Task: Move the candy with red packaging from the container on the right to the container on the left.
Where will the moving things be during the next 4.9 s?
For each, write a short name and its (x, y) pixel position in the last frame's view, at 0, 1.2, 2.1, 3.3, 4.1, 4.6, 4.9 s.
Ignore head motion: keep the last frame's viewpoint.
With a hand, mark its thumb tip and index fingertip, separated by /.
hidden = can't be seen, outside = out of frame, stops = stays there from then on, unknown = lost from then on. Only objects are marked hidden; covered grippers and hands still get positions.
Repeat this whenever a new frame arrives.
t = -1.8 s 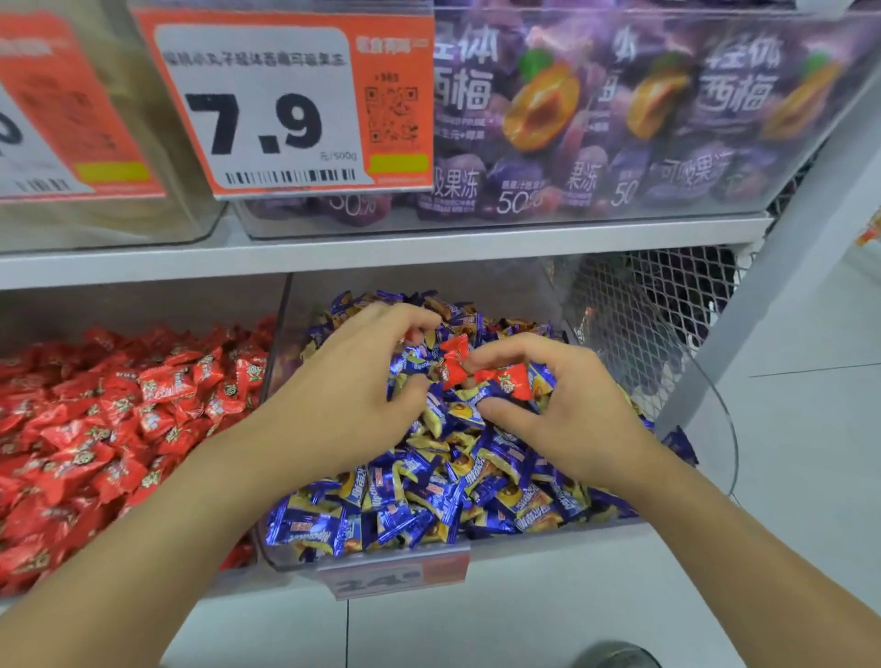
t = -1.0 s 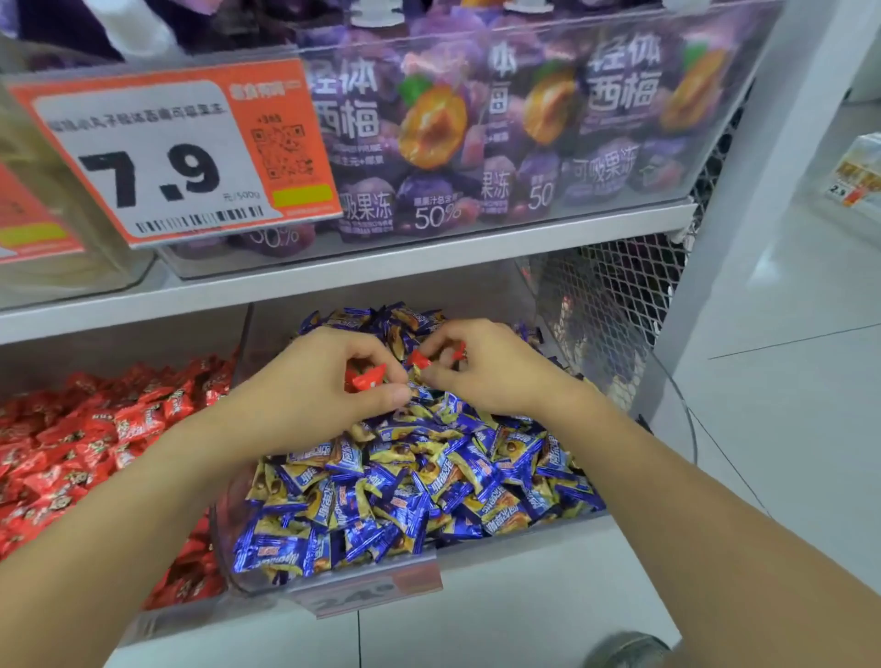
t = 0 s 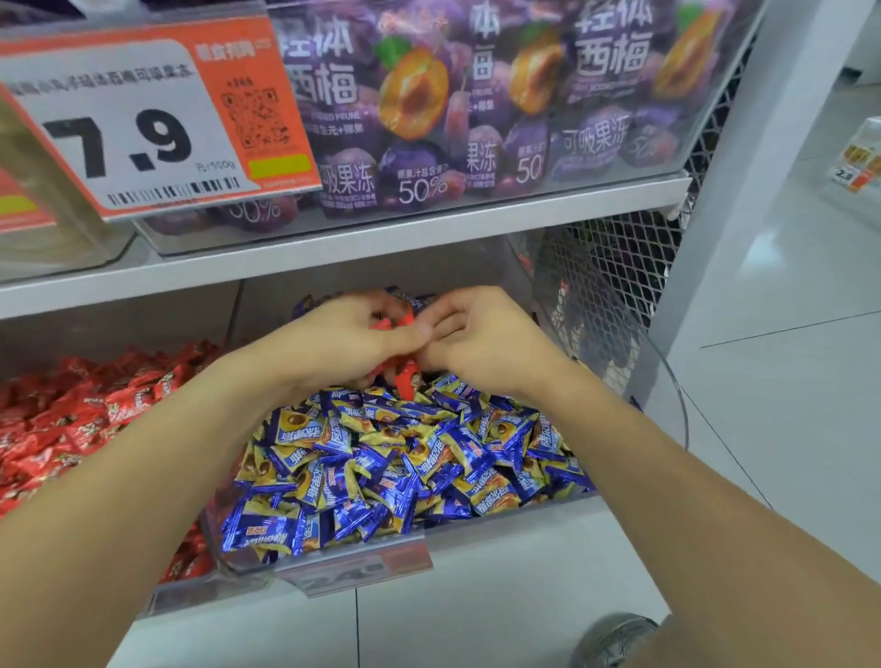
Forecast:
bunch of red-wrapped candies: (398, 351) (365, 327) (361, 302) (372, 344) (371, 320) (376, 331) (356, 324)
red-wrapped candy: hidden hidden hidden (442, 328) (437, 325) (402, 329) hidden
left hand: (436, 325)/(420, 332) (383, 334)/(373, 328) (375, 303)/(384, 305) (386, 347)/(381, 350) (385, 319)/(398, 317) (412, 347)/(404, 323) (389, 333)/(388, 306)
right hand: (422, 358)/(416, 337) (435, 381)/(441, 343) (370, 410)/(391, 360) (442, 339)/(443, 312) (425, 303)/(422, 286) (440, 284)/(440, 284) (443, 370)/(450, 347)

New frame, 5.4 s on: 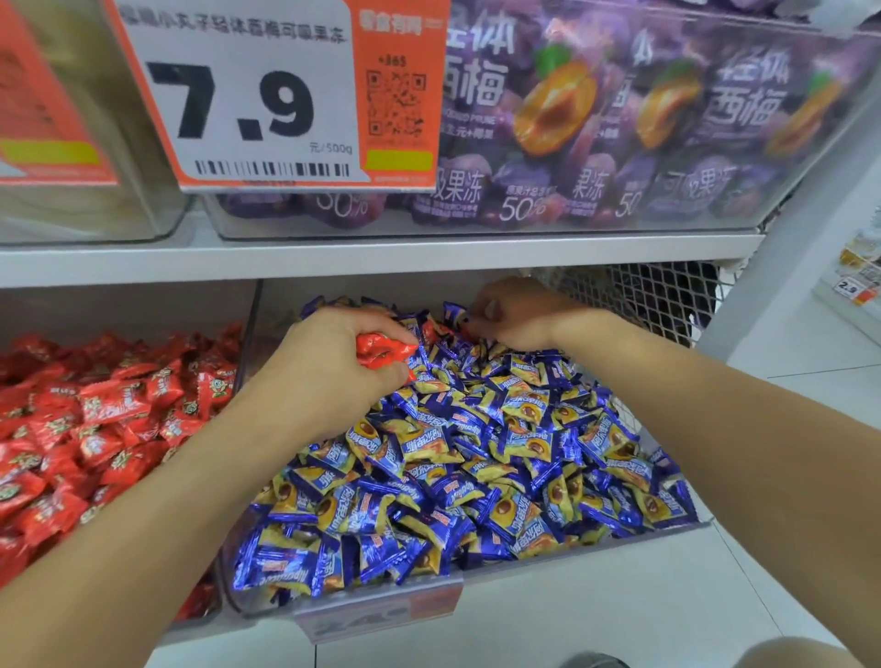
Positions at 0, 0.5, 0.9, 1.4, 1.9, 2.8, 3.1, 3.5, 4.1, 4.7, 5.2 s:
bunch of red-wrapped candies: (384, 351) (382, 352) (383, 349) (378, 354) (366, 338) (218, 336) (97, 394) outside hidden hidden hidden
bunch of red-wrapped candies: (472, 328) (481, 331) (475, 330) (467, 329) (447, 322) (476, 308) (320, 354) (104, 411) hidden hidden hidden
left hand: (416, 359)/(424, 337) (413, 364)/(421, 343) (415, 363)/(422, 342) (409, 366)/(417, 344) (401, 350)/(407, 332) (260, 347)/(269, 323) (146, 412)/(148, 380) (15, 458)/(14, 362) (391, 518)/(415, 423) (468, 428)/(416, 403) (451, 445)/(432, 355)
right hand: (464, 324)/(470, 321) (484, 323)/(495, 331) (471, 289)/(469, 309) (457, 344)/(434, 320) (431, 339)/(430, 325) (449, 322)/(437, 300) (279, 380)/(281, 356) (130, 425)/(41, 330) (479, 522)/(450, 416) (485, 345)/(500, 310) (478, 384)/(445, 346)

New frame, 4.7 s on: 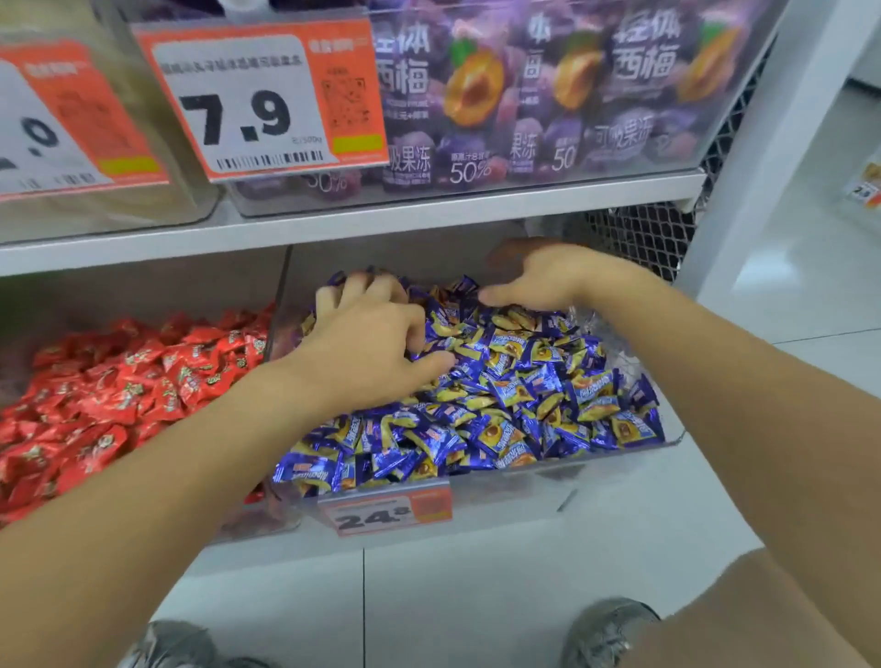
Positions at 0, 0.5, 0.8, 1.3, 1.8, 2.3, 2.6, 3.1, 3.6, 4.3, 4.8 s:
red-wrapped candy: hidden hidden hidden hidden hidden (424, 312) (426, 315) (430, 319) (420, 321) (407, 323) hidden
bunch of red-wrapped candies: hidden hidden hidden hidden (459, 297) (459, 297) (459, 297) (501, 282) (548, 329) (484, 241) (443, 288)
left hand: (456, 364)/(416, 348) (447, 383)/(433, 312) (438, 281)/(396, 258) (427, 317)/(402, 288) (447, 374)/(440, 313) (447, 373)/(442, 308) (475, 346)/(453, 341) (446, 330)/(447, 310) (444, 280)/(436, 289) (422, 333)/(420, 321) (394, 328)/(400, 310)
right hand: (476, 299)/(496, 271) (473, 333)/(451, 307) (458, 304)/(436, 305) (441, 332)/(412, 301) (461, 387)/(451, 328) (479, 382)/(458, 313) (506, 408)/(463, 337) (489, 298)/(511, 297) (527, 362)/(553, 359) (466, 266)/(482, 280) (425, 316)/(429, 301)

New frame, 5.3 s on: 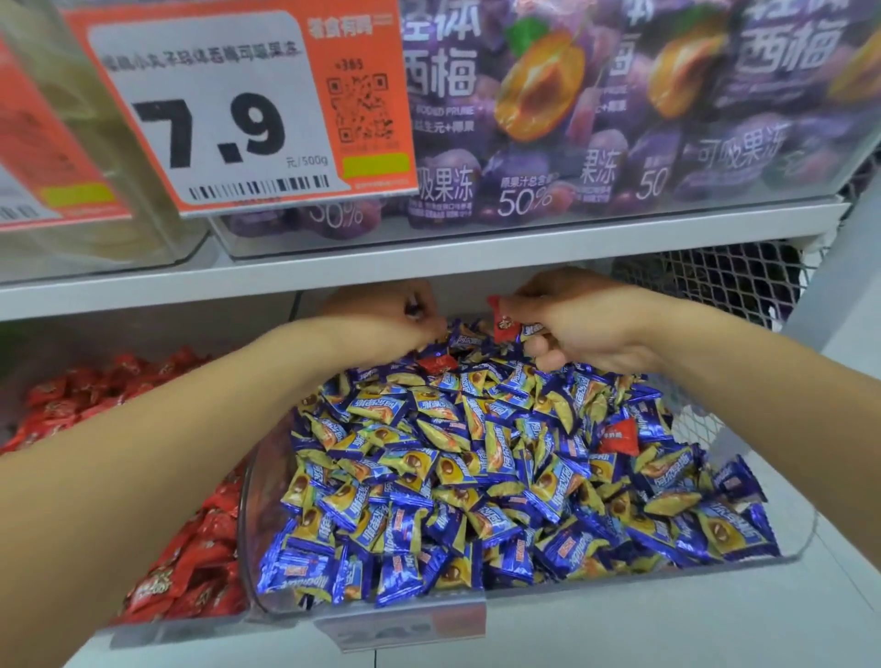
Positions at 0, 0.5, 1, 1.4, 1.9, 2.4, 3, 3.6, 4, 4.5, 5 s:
bunch of red-wrapped candies: (505, 320) (449, 349) (653, 363) (755, 399) (121, 413) (202, 418) hidden hidden hidden hidden hidden
red-wrapped candy: (618, 437) (618, 437) (612, 438) (597, 415) hidden hidden hidden hidden hidden hidden hidden
blue-wrapped candy: (413, 307) hidden hidden hidden hidden (102, 452) (109, 386) hidden hidden hidden hidden
left hand: (446, 323)/(432, 326) (408, 364)/(403, 344) (615, 414)/(594, 389) (590, 375)/(584, 400) (96, 419)/(127, 405) (124, 461)/(133, 416) (102, 395)/(86, 375) (409, 567)/(440, 434) (409, 476)/(446, 400) (424, 452)/(453, 337) (504, 537)/(501, 485)
right hand: (487, 302)/(490, 314) (426, 371)/(437, 352) (620, 357)/(643, 359) (706, 388)/(689, 388) (111, 421)/(112, 378) (225, 421)/(164, 368) (108, 420)/(124, 353) (532, 548)/(499, 454) (436, 548)/(441, 402) (518, 416)/(489, 349) (603, 501)/(687, 484)

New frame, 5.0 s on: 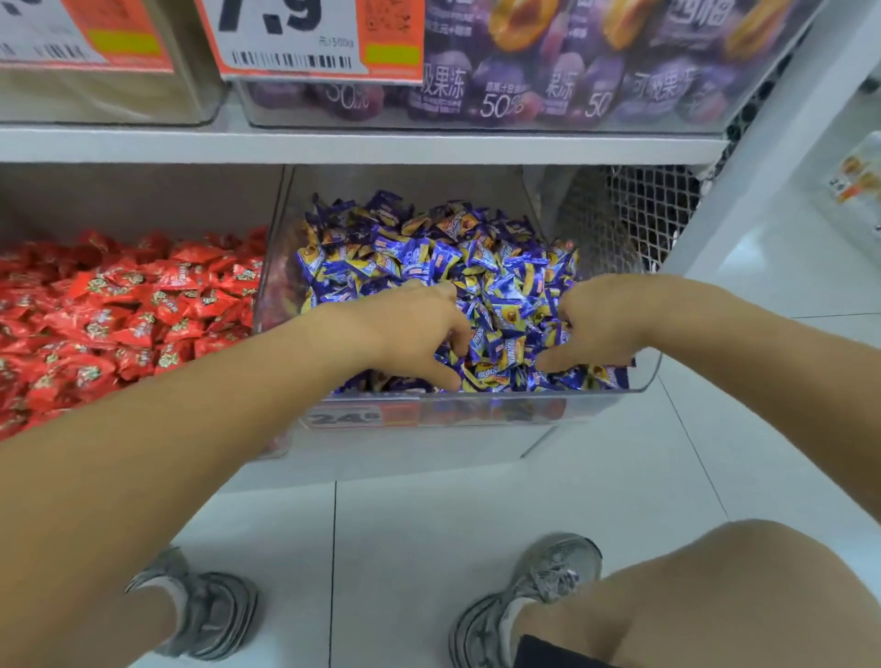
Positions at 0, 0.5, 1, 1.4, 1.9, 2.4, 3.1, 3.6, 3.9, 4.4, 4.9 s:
bunch of red-wrapped candies: hidden hidden hidden hidden (450, 328) (391, 261) (372, 278) (399, 323) (413, 346) (406, 297) (412, 307)
bunch of red-wrapped candies: hidden hidden hidden hidden hidden (517, 357) (517, 357) (540, 328) (504, 358) (496, 355) (522, 343)
left hand: (460, 388)/(460, 355) (460, 387)/(467, 356) (464, 388)/(480, 345) (464, 385)/(482, 331) (489, 367)/(455, 295) (422, 258)/(410, 235) (408, 288)/(416, 225) (412, 299)/(427, 311) (422, 362)/(420, 329) (423, 302)/(406, 309) (419, 310)/(398, 312)
right hand: (535, 363)/(596, 354) (538, 386)/(540, 319) (515, 402)/(535, 320) (498, 409)/(519, 329) (467, 328)/(458, 314) (474, 254)/(481, 245) (500, 333)/(521, 306) (534, 344)/(518, 320) (476, 390)/(487, 359) (490, 360)/(485, 342) (517, 347)/(511, 331)

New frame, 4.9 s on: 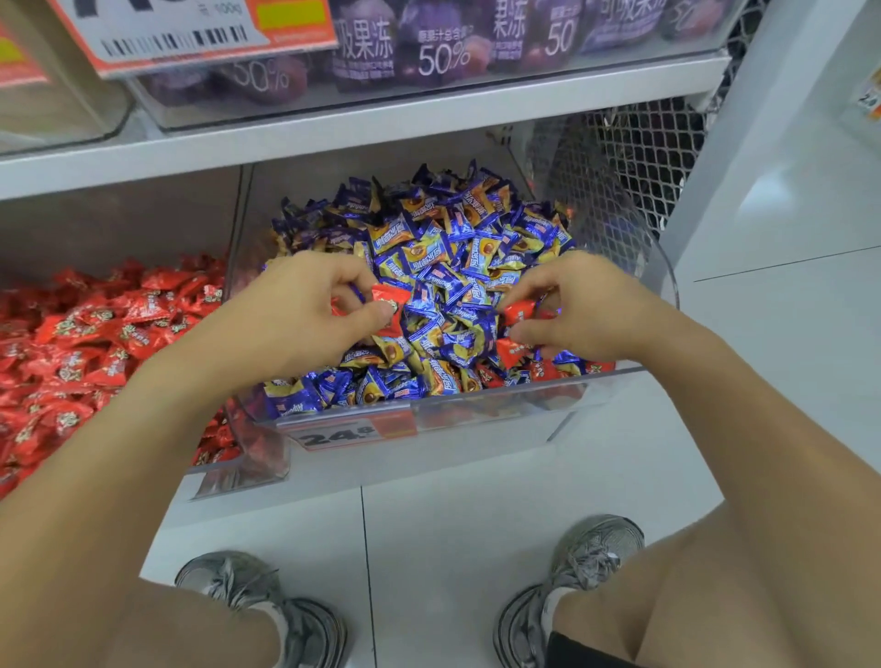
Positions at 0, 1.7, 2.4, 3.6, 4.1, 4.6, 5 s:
bunch of red-wrapped candies: (387, 306) hidden (485, 294) (450, 342) (453, 338) (456, 333) (466, 329)
bunch of red-wrapped candies: (516, 328) (568, 322) (542, 284) (578, 334) (571, 353) (571, 342) (547, 344)
left hand: (396, 308)/(372, 313) (499, 368)/(485, 362) (495, 277)/(489, 292) (475, 367)/(449, 359) unknown
right hand: (513, 332)/(505, 316) (555, 365)/(563, 328) (537, 314)/(554, 288) (601, 383)/(556, 363) (571, 382)/(555, 376) (560, 377)/(557, 372) (522, 377)/(523, 375)

